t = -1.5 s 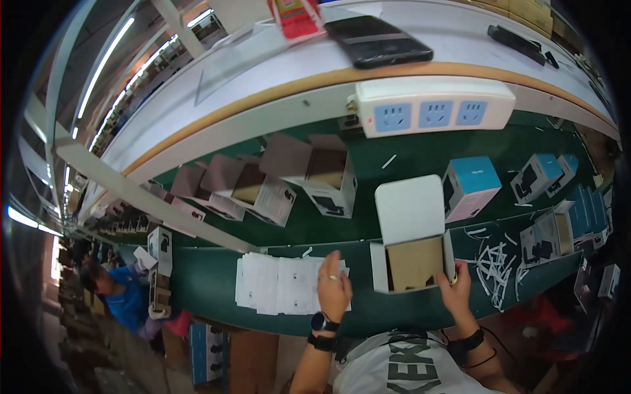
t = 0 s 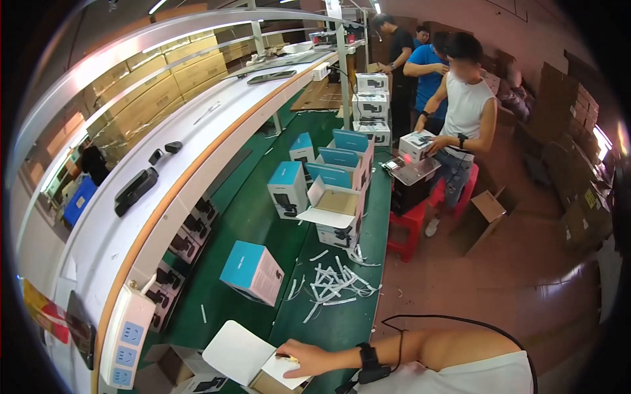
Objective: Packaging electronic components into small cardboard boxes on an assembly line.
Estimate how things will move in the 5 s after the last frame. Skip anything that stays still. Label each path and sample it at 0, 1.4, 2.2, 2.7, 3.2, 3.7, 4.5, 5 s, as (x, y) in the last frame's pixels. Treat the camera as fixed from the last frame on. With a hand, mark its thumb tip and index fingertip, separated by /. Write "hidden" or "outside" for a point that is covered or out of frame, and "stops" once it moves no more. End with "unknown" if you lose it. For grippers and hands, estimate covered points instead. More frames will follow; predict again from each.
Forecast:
white product box with blue lid: (264, 372) (277, 373) (278, 373) (275, 375) (273, 376) (277, 377) (282, 392) (283, 393)
yellow utility knife: (287, 358) (293, 343) (308, 328) (275, 351) (277, 360) (303, 303) outside outside
left hand: (295, 392)/(255, 390) (321, 380)/(284, 369) (318, 383)/(293, 375) (316, 389)/(298, 379) (316, 392)/(301, 383) outside/(290, 379) outside outside
right hand: (284, 372)/(277, 354) (290, 354)/(291, 347) (289, 365)/(280, 360) (269, 386)/(265, 385) outside (298, 315)/(287, 305) outside outside

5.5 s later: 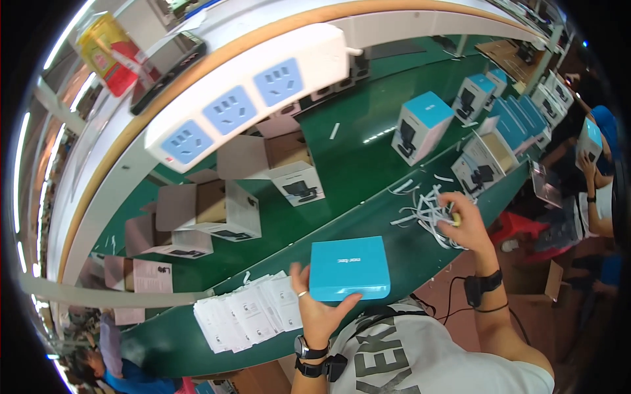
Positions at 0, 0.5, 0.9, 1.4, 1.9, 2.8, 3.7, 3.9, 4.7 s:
white product box with blue lid: (349, 268) (334, 261) (330, 261) (358, 258) (377, 244) (398, 131) stops
white product box with blue lid: (291, 169) (291, 169) (291, 169) (291, 169) (291, 169) hidden (346, 244) (345, 247) (340, 240)
yellow utility knife: (456, 218) (372, 285) (369, 286) hidden hidden (418, 265) (401, 270) (399, 270) hidden
left hand: (355, 291)/(319, 265) (318, 296)/(304, 272) (314, 294)/(308, 275) (346, 281)/(336, 253) (337, 279)/(332, 238) (358, 136)/(343, 114) (323, 283)/(328, 277) (298, 295)/(292, 290) (256, 309)/(243, 298)
right hand: (445, 234)/(444, 212) (362, 289)/(355, 272) (366, 283)/(355, 270) (355, 282)/(346, 264) (346, 279)/(347, 263) (412, 262)/(409, 258) (396, 252)/(388, 245) (395, 245)/(389, 235) (372, 217)/(364, 213)

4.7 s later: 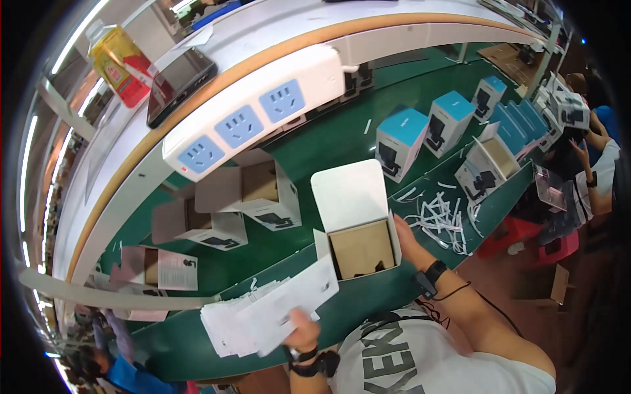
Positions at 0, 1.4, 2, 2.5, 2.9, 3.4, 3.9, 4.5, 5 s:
white product box with blue lid: (361, 242) (352, 261) (353, 261) (353, 262) (355, 262) (353, 265) (352, 264) (347, 265) (349, 275)
yellow utility knife: hidden (412, 232) (410, 229) (389, 246) (398, 250) (388, 247) (377, 245) (393, 243) (407, 254)
white adhesive backing strip: hidden hidden hidden hidden hidden (327, 288) (329, 285) (367, 248) (379, 216)
left hand: (283, 308)/(270, 299) (384, 292)/(369, 259) (384, 294)/(370, 262) (383, 296)/(371, 269) (381, 297)/(371, 270) (372, 304)/(370, 279) (372, 303)/(370, 287) (362, 304)/(362, 285) (369, 307)/(361, 288)
right hand: (387, 221)/(379, 217) (380, 243)/(384, 234) (379, 246)/(388, 240) (373, 249)/(383, 247) (384, 255)/(387, 253) (398, 261)/(402, 251) (332, 272)/(333, 267) (375, 250)/(375, 237) (397, 244)/(386, 241)

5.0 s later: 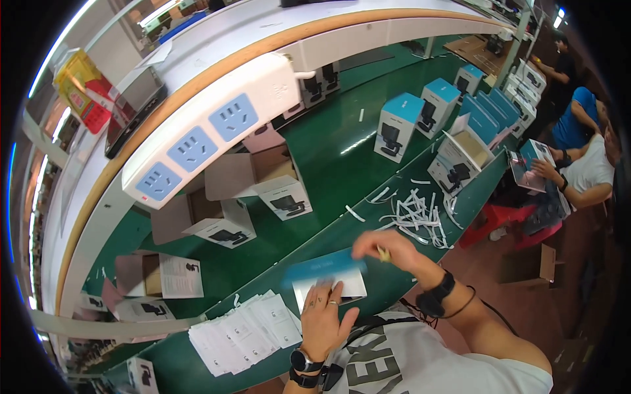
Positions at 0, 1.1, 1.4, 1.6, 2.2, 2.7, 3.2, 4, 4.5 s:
yellow utility knife: (383, 254) (316, 288) (315, 291) (311, 291) (336, 306) (437, 240) (392, 304) (380, 309) (382, 290)
white adhesive backing strip: hidden (335, 306) (335, 306) (335, 306) (318, 311) (374, 282) (419, 253) stops
left hand: (349, 310)/(339, 291) (347, 312)/(344, 300) (347, 314)/(345, 301) (348, 316)/(345, 300) (342, 320)/(338, 303) (347, 316)/(327, 299) (327, 324)/(302, 304) (356, 309)/(344, 285) (341, 313)/(324, 269)
right hand: (372, 245)/(360, 242) (307, 308)/(308, 299) (304, 310)/(306, 299) (300, 309)/(303, 299) (325, 323)/(308, 314) (413, 254)/(411, 235) (369, 308)/(365, 291) (369, 310)/(362, 299) (370, 304)/(362, 288)

